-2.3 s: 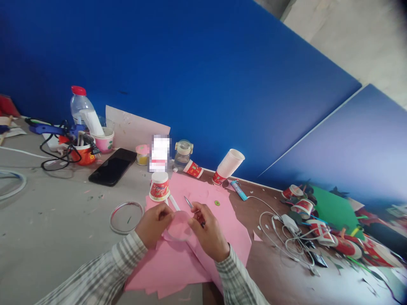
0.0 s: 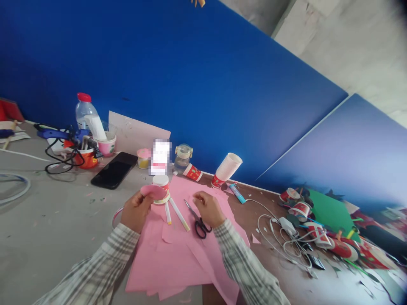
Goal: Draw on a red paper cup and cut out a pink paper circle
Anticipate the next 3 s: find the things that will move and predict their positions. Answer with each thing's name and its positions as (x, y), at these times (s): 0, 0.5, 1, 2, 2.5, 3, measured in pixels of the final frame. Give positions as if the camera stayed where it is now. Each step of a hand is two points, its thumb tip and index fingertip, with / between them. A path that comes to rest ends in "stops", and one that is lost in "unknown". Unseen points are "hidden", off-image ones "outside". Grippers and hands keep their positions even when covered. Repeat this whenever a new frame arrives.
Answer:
pink paper circle: hidden (173, 213) (171, 207) (170, 203) (177, 217) (182, 223)
small white glue bottle: (175, 173) (175, 173) (179, 173) (186, 173) (205, 212) (202, 212)
right hand: (194, 199)/(191, 199) (179, 176)/(174, 169) unknown

